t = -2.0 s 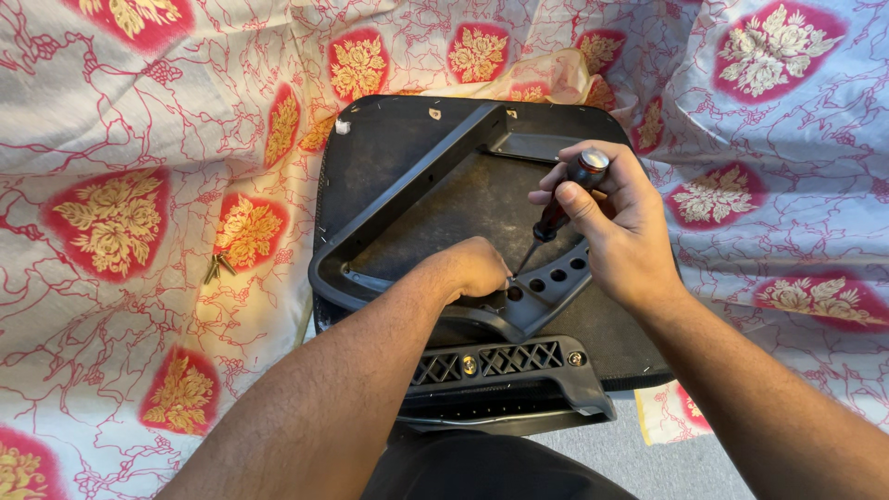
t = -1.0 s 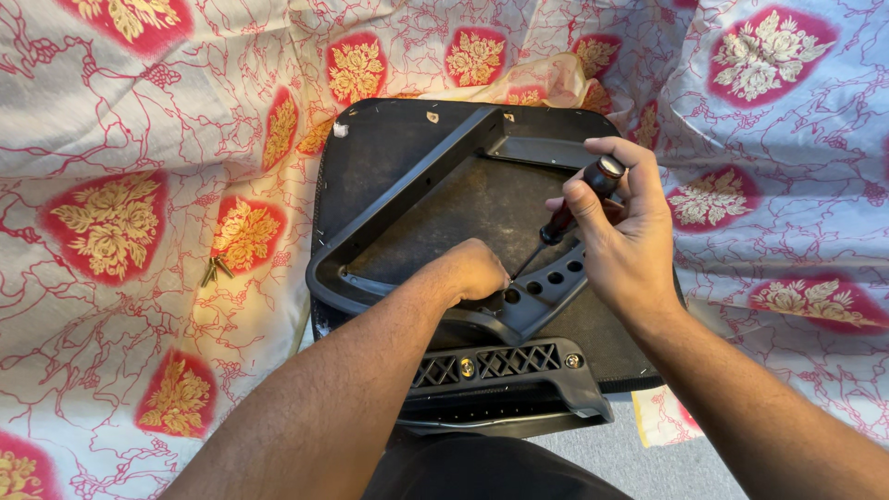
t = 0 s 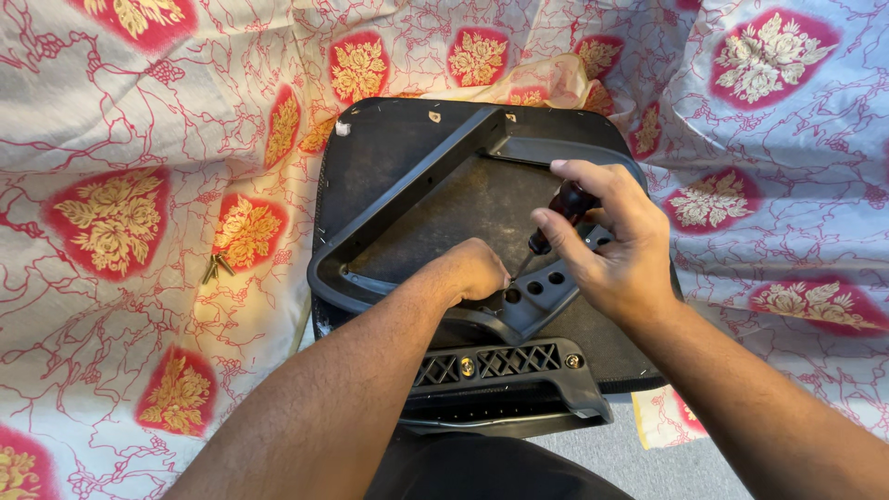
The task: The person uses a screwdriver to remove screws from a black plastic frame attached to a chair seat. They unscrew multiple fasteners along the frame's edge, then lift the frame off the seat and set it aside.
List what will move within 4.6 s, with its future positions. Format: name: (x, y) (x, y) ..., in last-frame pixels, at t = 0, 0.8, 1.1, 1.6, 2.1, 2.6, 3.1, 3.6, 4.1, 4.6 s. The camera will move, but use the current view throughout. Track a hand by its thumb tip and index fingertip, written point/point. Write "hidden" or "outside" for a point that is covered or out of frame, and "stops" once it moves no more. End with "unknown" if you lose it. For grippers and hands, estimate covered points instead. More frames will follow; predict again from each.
right hand: (546, 217)/(560, 160) (563, 211)/(585, 149) (564, 210)/(585, 147) (577, 206)/(597, 144) (553, 208)/(571, 133) (557, 206)/(567, 148) (555, 201)/(573, 155) (562, 202)/(581, 143) (557, 207)/(572, 136) (574, 197)/(581, 132)

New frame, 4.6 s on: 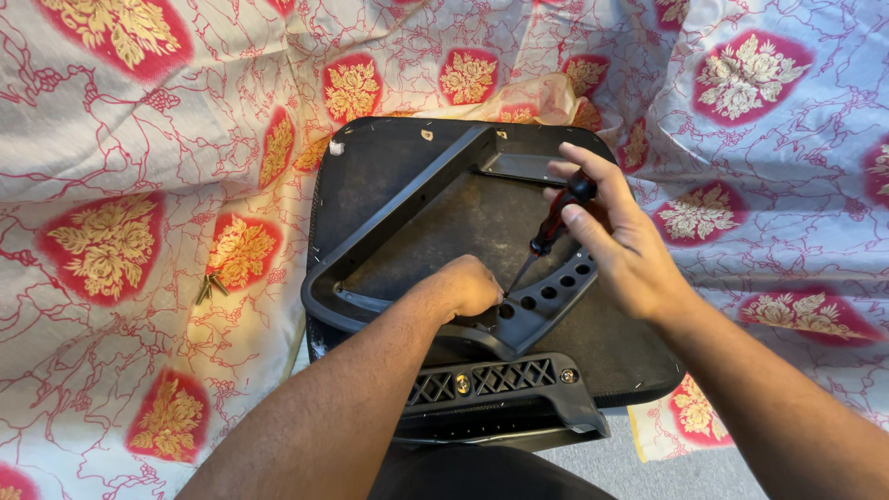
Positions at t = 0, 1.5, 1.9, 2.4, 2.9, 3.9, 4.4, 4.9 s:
right hand: (565, 216)/(569, 154) (564, 215)/(557, 159) (554, 215)/(554, 159) (551, 219)/(555, 169) (542, 219)/(549, 163) (549, 207)/(543, 157) (543, 216)/(549, 162) (545, 221)/(561, 166)

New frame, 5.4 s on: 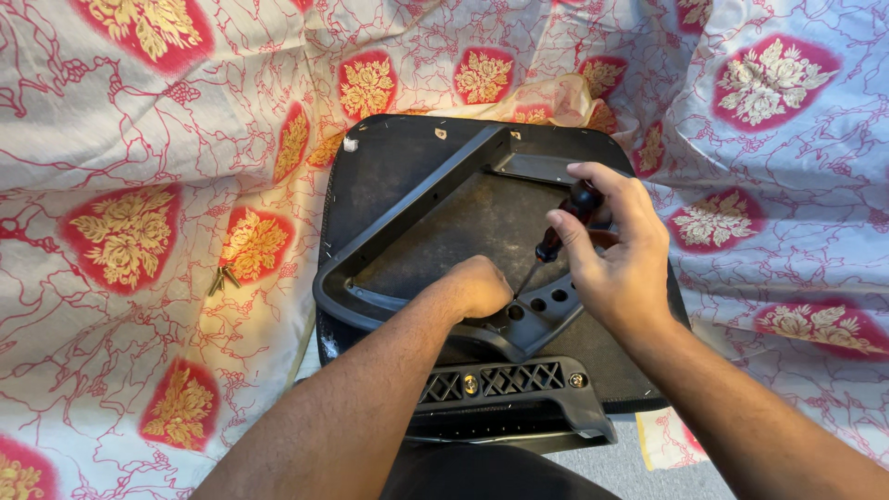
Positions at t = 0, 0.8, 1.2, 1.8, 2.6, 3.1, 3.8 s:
right hand: (552, 217)/(572, 163) (566, 218)/(566, 156) (574, 216)/(578, 163) (553, 223)/(552, 168) (546, 229)/(556, 190) (541, 217)/(548, 184) (572, 223)/(562, 180)

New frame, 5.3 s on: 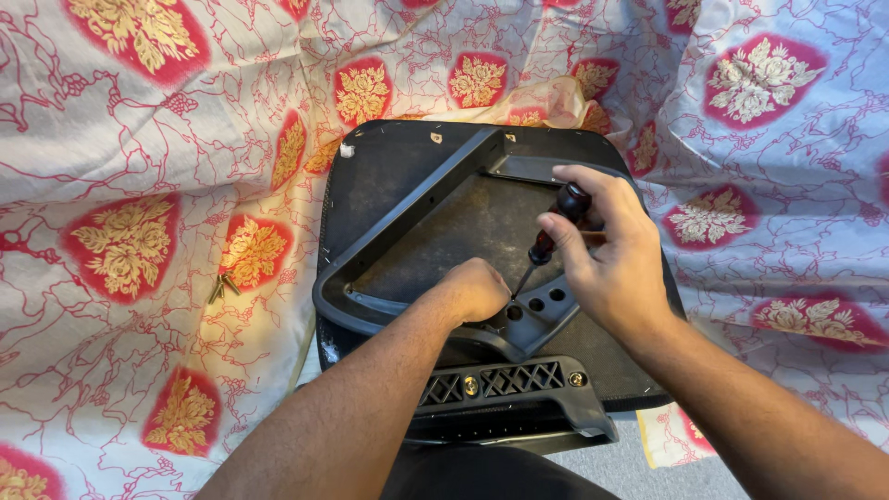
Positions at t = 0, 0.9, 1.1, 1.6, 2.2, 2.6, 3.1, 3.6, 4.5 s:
red and black screwdriver: (550, 236) (674, 335) (623, 384) (625, 352) (619, 369) (618, 372) (626, 373) (629, 364) (630, 365)
black plastic armrest frame with round holes: (415, 211) (410, 206) (419, 210) (434, 206) (444, 206) (446, 203) (437, 221) stops
left hand: (503, 299)/(508, 300) (495, 292)/(510, 289) (502, 292)/(514, 285) (474, 288)/(482, 286) (502, 301)/(490, 314) (502, 306)/(485, 305) (398, 236)/(405, 237) (230, 274)/(218, 259) (221, 278)/(218, 268)
right hand: (548, 220)/(562, 171) (646, 247)/(662, 227) (583, 299)/(608, 285) (582, 280)/(610, 253) (585, 296)/(589, 293) (587, 296)/(593, 284) (585, 292)/(599, 275) stops

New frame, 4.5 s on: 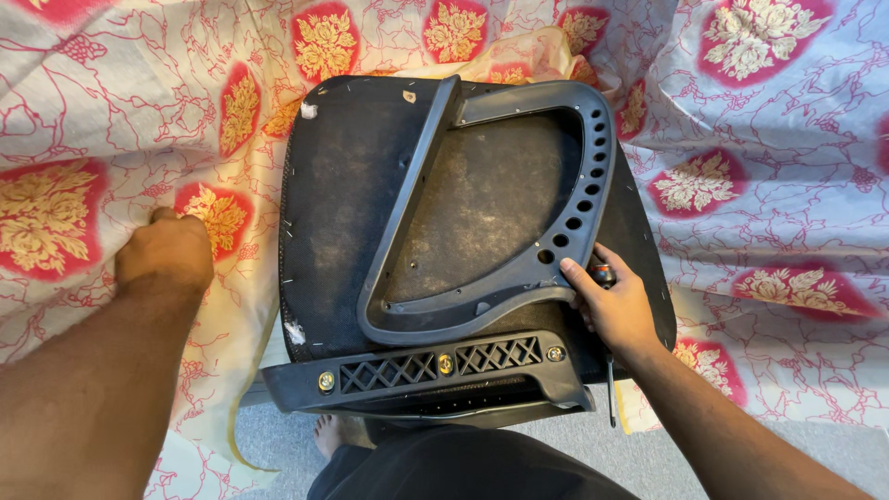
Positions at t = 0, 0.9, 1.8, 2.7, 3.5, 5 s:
red and black screwdriver: (608, 340) (606, 339) (604, 345) (602, 344) (603, 344) (638, 202)
left hand: (185, 248)/(182, 237) (225, 155)/(235, 157) (450, 291)/(463, 281) (460, 287)/(471, 282) (462, 288)/(462, 284) (454, 289)/(463, 291)
right hand: (565, 266)/(578, 246) (565, 266)/(580, 246) (565, 271)/(577, 254) (563, 270)/(577, 253) (565, 271)/(581, 254) (693, 186)/(708, 131)

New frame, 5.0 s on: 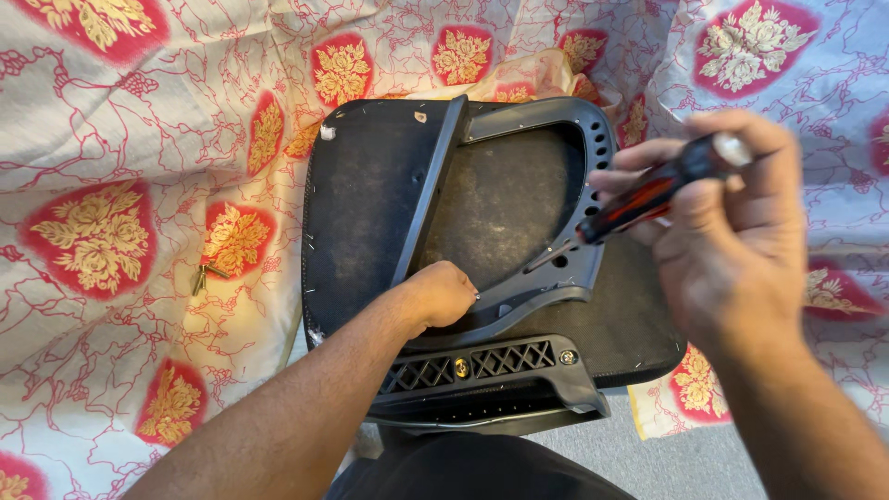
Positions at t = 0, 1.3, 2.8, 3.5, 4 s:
red and black screwdriver: (639, 201) (535, 251) (520, 247) (519, 239) (526, 246)
right hand: (689, 184)/(699, 132) (540, 246)/(562, 197) (521, 270)/(528, 208) (534, 242)/(528, 169) (517, 237)/(524, 174)

